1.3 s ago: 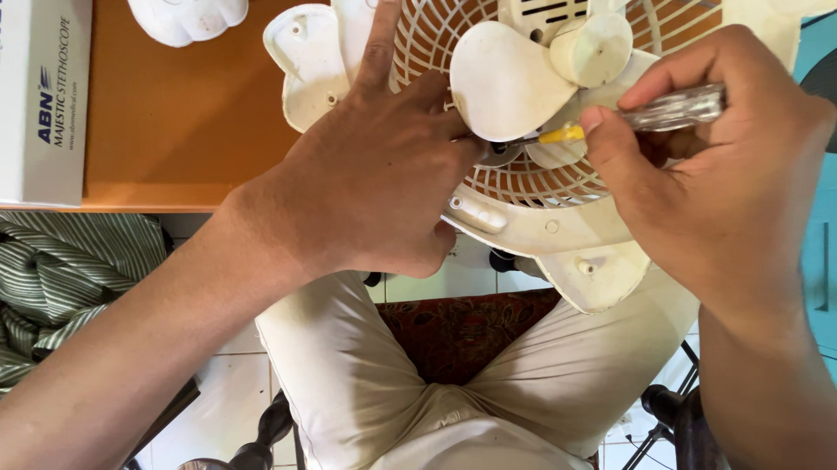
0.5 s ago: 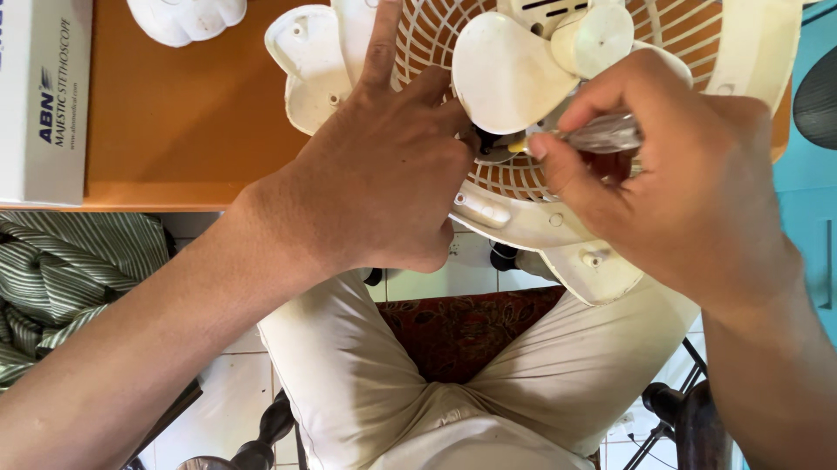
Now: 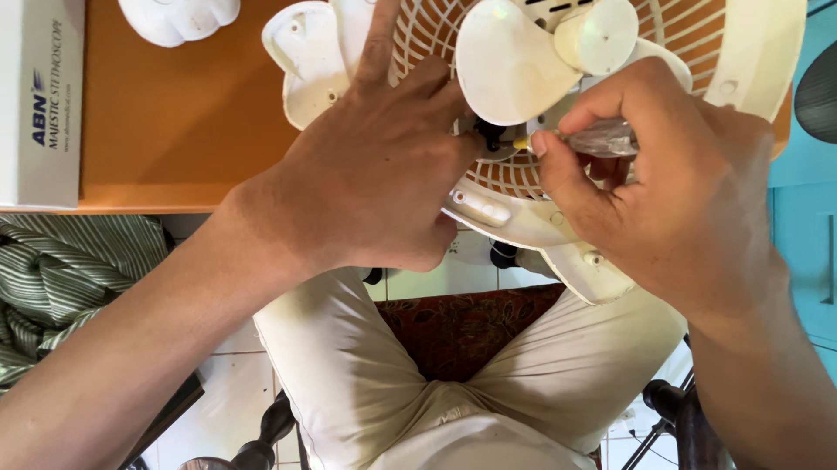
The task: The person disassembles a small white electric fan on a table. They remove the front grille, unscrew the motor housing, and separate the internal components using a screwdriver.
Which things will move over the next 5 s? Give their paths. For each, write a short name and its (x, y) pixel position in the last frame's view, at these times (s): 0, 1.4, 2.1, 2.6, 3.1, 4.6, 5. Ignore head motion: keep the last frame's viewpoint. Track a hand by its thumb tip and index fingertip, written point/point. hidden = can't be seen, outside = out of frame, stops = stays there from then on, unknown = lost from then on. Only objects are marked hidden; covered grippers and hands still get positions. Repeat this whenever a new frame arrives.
white fan housing with motor and blades: (549, 81) (553, 84) (538, 97) (538, 101) (533, 104) stops
clear and yellow screwdriver: (573, 138) (631, 101) (629, 101) (637, 101) (629, 99) (644, 113) (632, 102)
left hand: (429, 221)/(439, 165) (481, 148)/(473, 148) (498, 130)/(484, 133) (494, 136)/(466, 146) (498, 139)/(460, 146) (488, 142)/(456, 151) (491, 141)/(456, 143)
right hand: (546, 133)/(588, 130) (618, 93)/(650, 100) (626, 109)/(646, 103) (624, 104)/(656, 88) (615, 96)/(641, 83) (635, 112)/(656, 106) (614, 103)/(629, 101)

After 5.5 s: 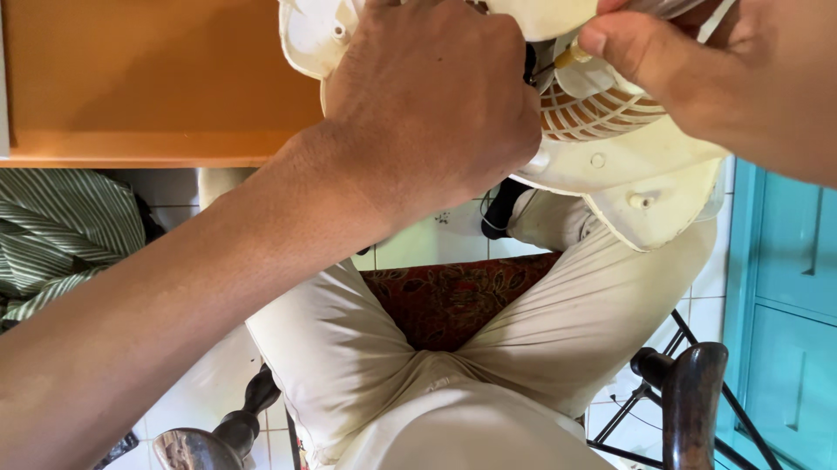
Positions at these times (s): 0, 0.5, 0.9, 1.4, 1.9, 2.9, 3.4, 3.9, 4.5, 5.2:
white fan housing with motor and blades: (556, 46) (573, 34) (573, 35) (581, 22) (579, 9) (588, 7) (586, 3) (590, 1) outside outside
clear and yellow screwdriver: (615, 29) (604, 27) (618, 40) (634, 32) (614, 18) outside outside outside (621, 22) (626, 39)
left hand: (513, 95)/(472, 100) (510, 102)/(458, 141) (530, 93)/(471, 123) (521, 124)/(497, 133) (577, 93)/(542, 68) (588, 43)/(556, 31) (582, 36)/(566, 17) (600, 24)/(552, 43) (580, 47)/(570, 24) outside
right hand: (599, 35)/(606, 35) (589, 62)/(604, 46) (590, 73)/(610, 39) (591, 66)/(625, 26) (577, 33)/(622, 16) (605, 26)/outside (586, 24)/outside (587, 59)/(652, 10) (614, 18)/(685, 8) (627, 79)/(673, 46)

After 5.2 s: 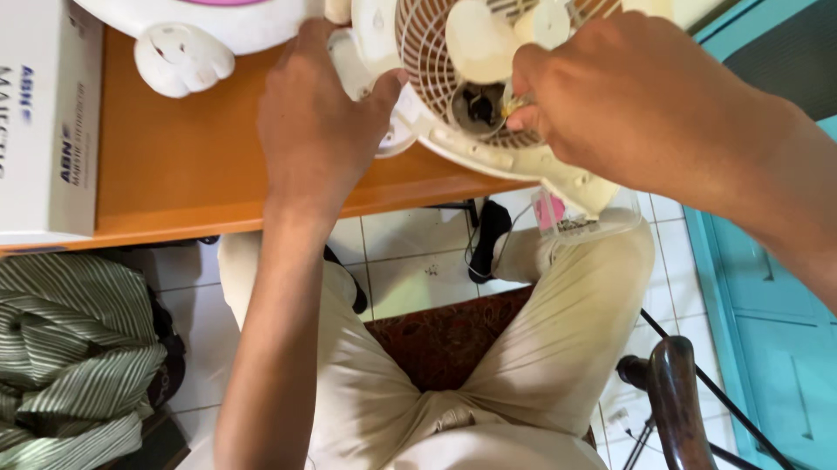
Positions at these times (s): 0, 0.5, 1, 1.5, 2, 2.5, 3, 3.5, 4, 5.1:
white fan housing with motor and blades: (513, 55) (481, 58) (483, 62) (490, 65) (493, 61) (477, 59) (478, 58) (474, 62) (470, 73) (488, 49)
clear and yellow screwdriver: (521, 104) (555, 78) (547, 80) (565, 88) (555, 92) (557, 93) (560, 94) (541, 80) (552, 77) (554, 72)
left hand: (395, 71)/(338, 31) (422, 142)/(373, 125) (399, 151)/(374, 142) (405, 161)/(377, 146) (409, 172)/(375, 147) (411, 172)/(373, 148) (415, 173)/(376, 147) (415, 175)/(378, 151) (415, 172)/(382, 154) (426, 174)/(388, 145)
right hand: (528, 129)/(552, 104) (561, 93)/(585, 55) (548, 97)/(561, 58) (564, 104)/(583, 67) (553, 103)/(583, 93) (523, 121)/(570, 109) (550, 115)/(575, 97) (533, 99)/(567, 90) (552, 93)/(572, 59) (580, 81)/(589, 43)

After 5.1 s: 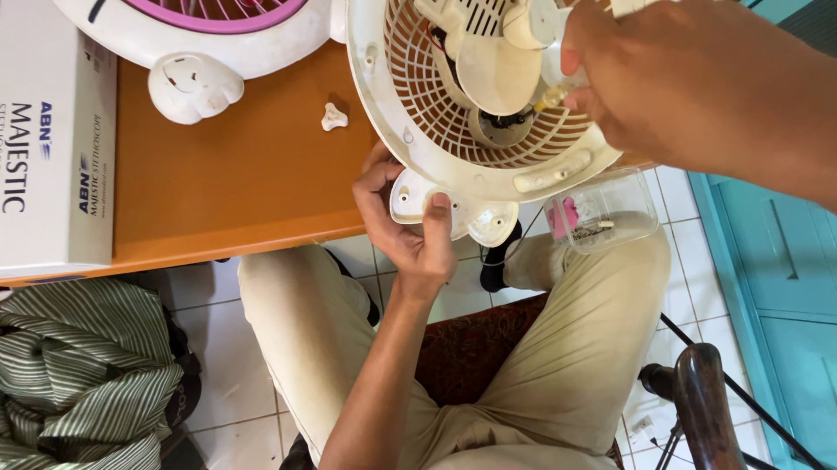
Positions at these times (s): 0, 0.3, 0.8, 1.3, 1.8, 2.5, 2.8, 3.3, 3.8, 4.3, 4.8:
white fan housing with motor and blades: (497, 68) (496, 70) (497, 70) (499, 61) (500, 61) (469, 55) (469, 60) (471, 69) (485, 70) (475, 78) (475, 85)
clear and yellow screwdriver: (562, 87) (561, 86) (556, 90) (571, 79) (559, 90) (523, 82) (537, 80) (556, 64) (569, 73) (565, 63) (561, 71)
left hand: (439, 192)/(400, 164) (436, 192)/(399, 165) (439, 188)/(402, 163) (443, 185)/(406, 159) (449, 185)/(411, 162) (469, 196)/(426, 177) (472, 193)/(427, 174) (473, 200)/(428, 177) (479, 199)/(437, 173) (476, 196)/(431, 168) (469, 198)/(430, 173)
right hand: (589, 96)/(597, 59) (564, 97)/(599, 80) (594, 91)/(604, 75) (572, 98)/(604, 67) (551, 94)/(575, 72) (584, 97)/(566, 80) (553, 76)/(578, 75) (586, 72)/(576, 53) (548, 84)/(575, 74) (565, 64)/(585, 60) (574, 50)/(596, 53)

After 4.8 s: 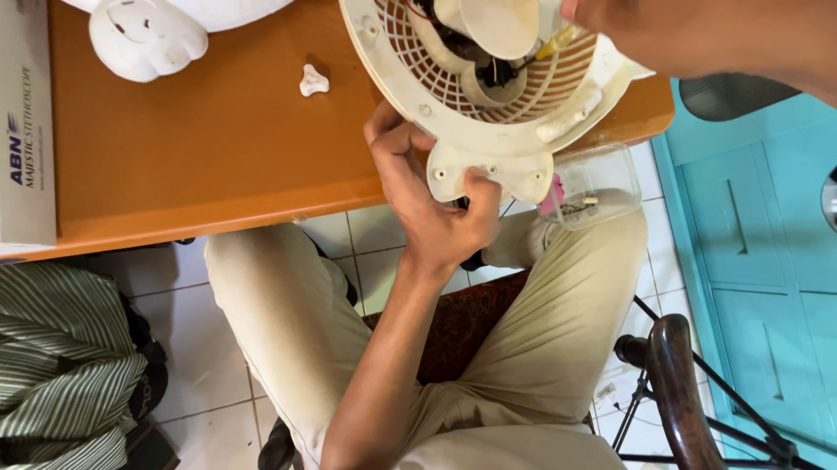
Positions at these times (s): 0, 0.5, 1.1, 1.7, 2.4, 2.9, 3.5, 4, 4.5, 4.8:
white fan housing with motor and blades: (487, 39) (495, 42) (499, 31) (513, 27) (515, 32) (537, 12) (557, 5) (541, 7) (557, 7) (551, 11)
clear and yellow screwdriver: (568, 34) (581, 29) (606, 21) (589, 28) (587, 30) (603, 42) (664, 37) (771, 123) (637, 150) (643, 153)
left hand: (473, 168)/(433, 139) (472, 172)/(432, 138) (454, 165)/(415, 138) (460, 165)/(418, 140) (463, 168)/(419, 144) (452, 169)/(415, 147) (434, 178)/(400, 150) (431, 176)/(392, 150) (441, 174)/(396, 143) (434, 179)/(386, 154)

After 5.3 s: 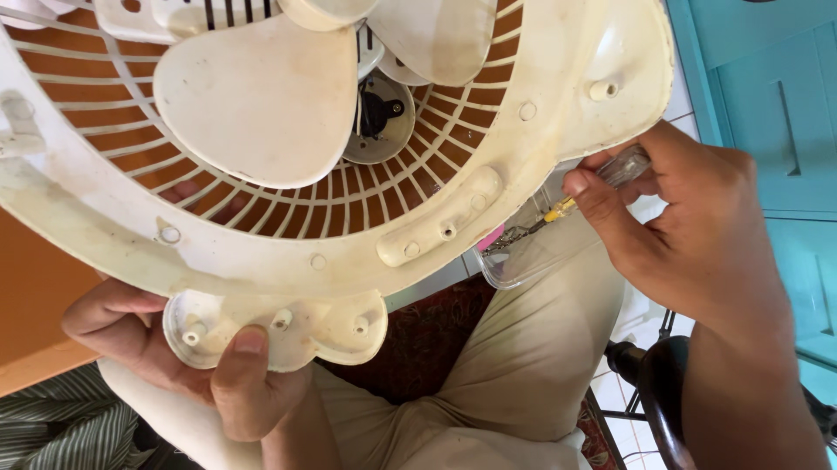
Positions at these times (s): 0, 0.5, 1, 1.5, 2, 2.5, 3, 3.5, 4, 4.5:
white fan housing with motor and blades: (275, 89) (264, 101) (270, 54) (270, 54) (270, 54) (270, 54) (270, 54) (214, 9) (220, 36) (233, 40)
clear and yellow screwdriver: (586, 193) (626, 201) (703, 233) (725, 260) (726, 282) (729, 315) (798, 196) (502, 30) (455, 34) (460, 41)
small metal screw: hidden (530, 234) (537, 267) (519, 329) (526, 373) (511, 386) (437, 267) (344, 117) hidden hidden
left hand: (230, 327)/(154, 297) (226, 329)/(147, 292) (221, 371)/(147, 338) (531, 362)/(505, 321) (524, 377)/(513, 370) (530, 388)/(514, 374) (262, 359)/(200, 353) (266, 208)/(119, 180) (298, 235)/(141, 191) (308, 233)/(162, 190)
right hand: (571, 169)/(577, 149) (623, 188)/(638, 177) (812, 209)/(763, 206) outside/(789, 201) outside/(782, 236) outside/(794, 256) outside/(833, 163) outside (414, 26)/outside (423, 32)/(481, 10)

